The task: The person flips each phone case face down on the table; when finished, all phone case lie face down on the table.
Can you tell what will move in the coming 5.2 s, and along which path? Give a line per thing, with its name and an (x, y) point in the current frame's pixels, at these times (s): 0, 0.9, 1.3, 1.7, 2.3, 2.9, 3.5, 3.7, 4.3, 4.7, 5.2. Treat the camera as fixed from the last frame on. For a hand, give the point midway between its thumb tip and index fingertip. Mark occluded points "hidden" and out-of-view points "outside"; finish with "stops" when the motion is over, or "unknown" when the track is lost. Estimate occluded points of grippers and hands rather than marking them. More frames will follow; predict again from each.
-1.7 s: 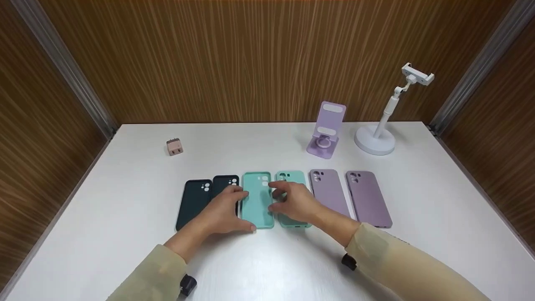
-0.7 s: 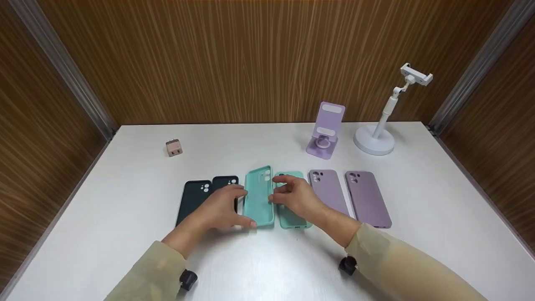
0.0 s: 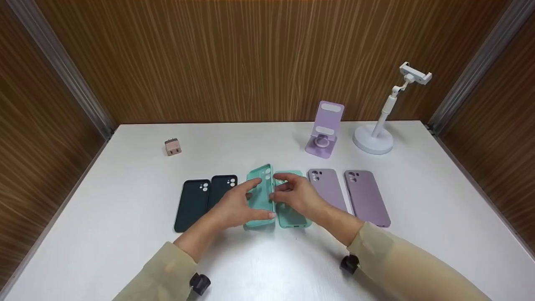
mint green phone case: (260, 196) (260, 196) (260, 195) (259, 195) (259, 195) (260, 185) (258, 188) (258, 191) (256, 196) stops
left hand: (272, 193) (270, 190) (271, 188) (271, 189) (265, 186) (255, 177) (251, 179) (250, 181) (249, 184) stops

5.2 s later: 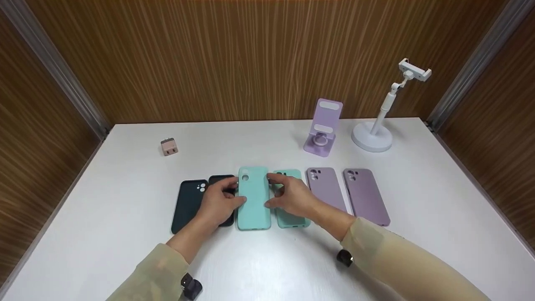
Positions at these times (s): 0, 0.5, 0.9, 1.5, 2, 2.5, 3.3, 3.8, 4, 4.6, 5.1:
left hand: (247, 186) (246, 187) (246, 186) (212, 185) (219, 200) (224, 203) stops
right hand: (271, 187) (270, 188) (271, 186) (255, 181) (236, 192) (237, 194) (235, 195) (234, 195) (233, 192) (235, 189) (235, 194)

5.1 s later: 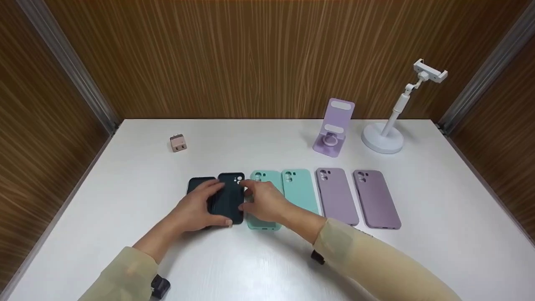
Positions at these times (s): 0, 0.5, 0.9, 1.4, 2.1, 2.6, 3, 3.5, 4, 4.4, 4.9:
dark green phone case: (230, 198) (229, 196) (227, 194) (229, 195) (235, 196) (233, 196) (232, 195) (234, 186) (231, 186) (231, 193) (231, 197)
left hand: (233, 199) (232, 199) (232, 198) (231, 195) (247, 192) (244, 189) (241, 187) (234, 178) (228, 175) (227, 181) (226, 186)
right hand: (244, 193) (247, 182) (247, 179) (245, 181) (249, 180) (243, 179) (241, 178) (244, 174) (249, 174) (248, 177) (249, 183)

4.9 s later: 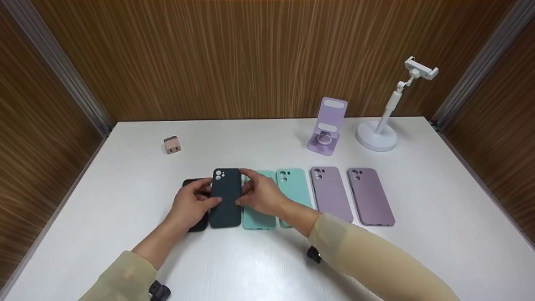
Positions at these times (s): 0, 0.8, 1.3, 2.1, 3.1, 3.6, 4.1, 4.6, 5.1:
left hand: (221, 187) (221, 188) (221, 188) (192, 185) (192, 196) (191, 197) (190, 197) (193, 196) (196, 195)
right hand: (243, 184) (243, 185) (243, 186) (227, 184) (211, 197) (207, 196) (206, 192) (208, 186) (213, 183)

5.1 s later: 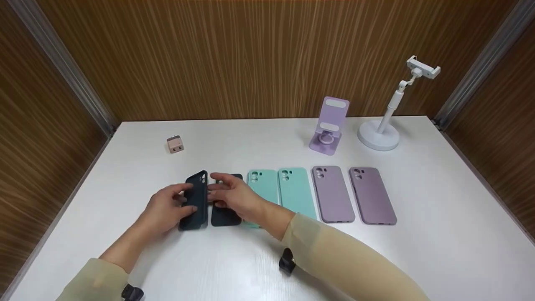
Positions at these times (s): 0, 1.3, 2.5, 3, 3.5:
left hand: (198, 194) (199, 184) (187, 183) (187, 188) (188, 190)

